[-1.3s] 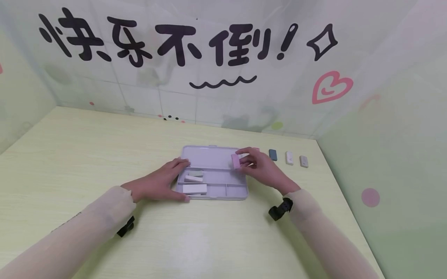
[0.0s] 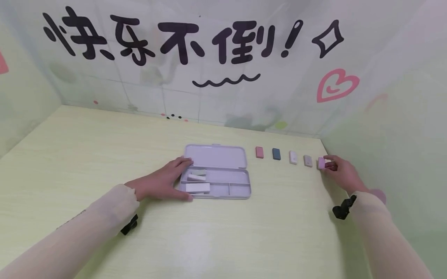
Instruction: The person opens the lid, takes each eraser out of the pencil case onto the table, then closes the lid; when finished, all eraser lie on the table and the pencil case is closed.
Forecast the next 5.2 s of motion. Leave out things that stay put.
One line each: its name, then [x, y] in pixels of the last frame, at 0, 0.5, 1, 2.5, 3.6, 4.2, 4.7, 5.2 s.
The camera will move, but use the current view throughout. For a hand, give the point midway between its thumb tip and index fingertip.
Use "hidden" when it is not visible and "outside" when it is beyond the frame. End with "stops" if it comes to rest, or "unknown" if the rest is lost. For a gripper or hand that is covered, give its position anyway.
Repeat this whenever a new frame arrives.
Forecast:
white eraser: [197, 178] [197, 178] [197, 178] [197, 178] [196, 176] [213, 166] [248, 166] [261, 172]
right hand: [326, 164] [325, 166] [325, 167] [202, 179] [195, 177] [216, 168] [252, 167] [266, 173]

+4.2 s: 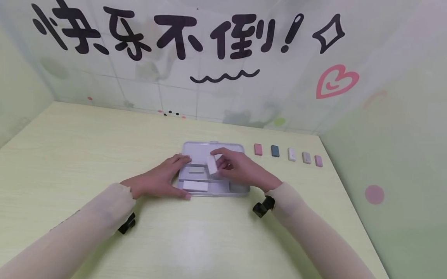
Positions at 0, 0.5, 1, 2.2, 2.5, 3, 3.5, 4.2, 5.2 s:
white eraser: [212, 164] [247, 163] [260, 170] stops
right hand: [214, 166] [251, 165] [265, 171] [261, 170] [238, 172] [199, 184] [196, 186] [198, 185] [199, 185]

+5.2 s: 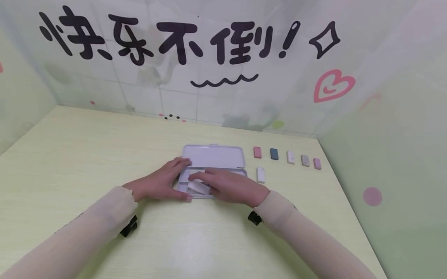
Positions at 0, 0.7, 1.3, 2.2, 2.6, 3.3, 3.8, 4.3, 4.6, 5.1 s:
long white eraser: [199, 188] [201, 187] [211, 179] [272, 172] [279, 176] stops
right hand: [199, 186] [201, 186] [213, 180] [276, 175] [283, 179] [283, 179] [272, 168] [212, 183] [198, 189] [193, 190]

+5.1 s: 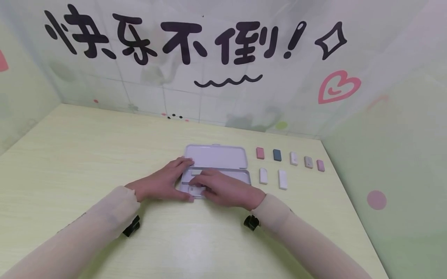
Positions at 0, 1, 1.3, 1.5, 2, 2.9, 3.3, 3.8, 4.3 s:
white eraser with small mark: [196, 191] [200, 190] [208, 184] [219, 181] [256, 170] [302, 183] stops
right hand: [196, 190] [199, 191] [209, 185] [220, 182] [260, 172] [305, 184] [306, 186] [306, 188] [305, 179]

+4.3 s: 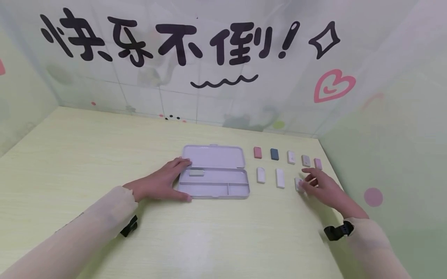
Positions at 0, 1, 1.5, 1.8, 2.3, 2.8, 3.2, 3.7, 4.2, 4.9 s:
pale gray-green eraser: [196, 173] [196, 173] [195, 174] [196, 175] [198, 175] [200, 174] [207, 174] [242, 169] [282, 177] [317, 187]
right hand: [302, 178] [198, 172] [197, 176] [196, 177] [196, 177] [198, 176] [206, 176] [243, 172] [286, 178] [320, 190]

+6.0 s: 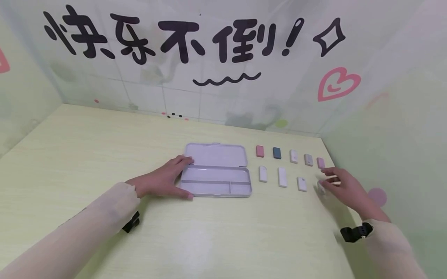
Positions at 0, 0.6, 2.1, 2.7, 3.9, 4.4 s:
lavender pencil case: [216, 170] [216, 170] [216, 168] [216, 174] [216, 187] [213, 188]
left hand: [193, 178] [193, 178] [187, 172] [190, 173] [198, 187] [197, 189]
right hand: [321, 177] [257, 148] [248, 139] [246, 154] [235, 187] [235, 190]

